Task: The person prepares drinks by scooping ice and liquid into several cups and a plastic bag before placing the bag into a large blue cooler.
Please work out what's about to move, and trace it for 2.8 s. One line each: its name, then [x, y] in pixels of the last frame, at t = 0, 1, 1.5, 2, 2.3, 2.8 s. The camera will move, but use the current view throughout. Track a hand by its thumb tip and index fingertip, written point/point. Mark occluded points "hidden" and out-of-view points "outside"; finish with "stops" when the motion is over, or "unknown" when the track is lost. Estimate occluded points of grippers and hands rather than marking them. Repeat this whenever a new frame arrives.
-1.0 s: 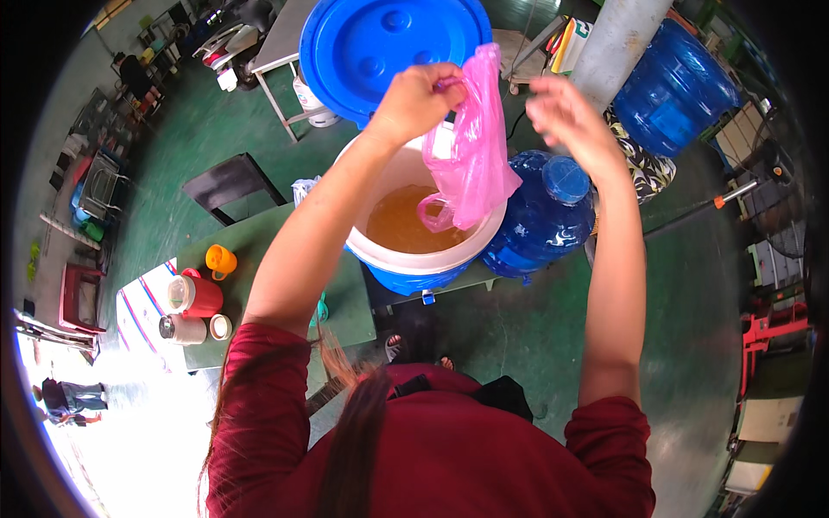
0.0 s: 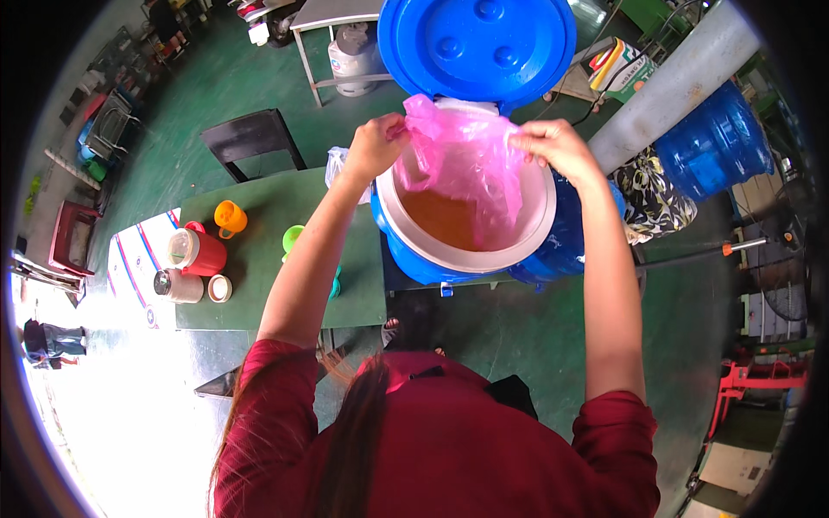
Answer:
pink plastic bag: [466, 158] [425, 155] [297, 280] [280, 476] outside outside
blue cooler lid: [477, 36] [490, 36] [478, 173] [467, 184] [457, 184] [457, 184]
left hand: [409, 131]/[406, 120] [400, 158]/[403, 144] [260, 320]/[273, 297] [281, 498]/[272, 483] outside outside
right hand: [511, 148]/[519, 151] outside [505, 257]/[499, 216] [473, 161]/[474, 137] [268, 429]/[244, 416] outside

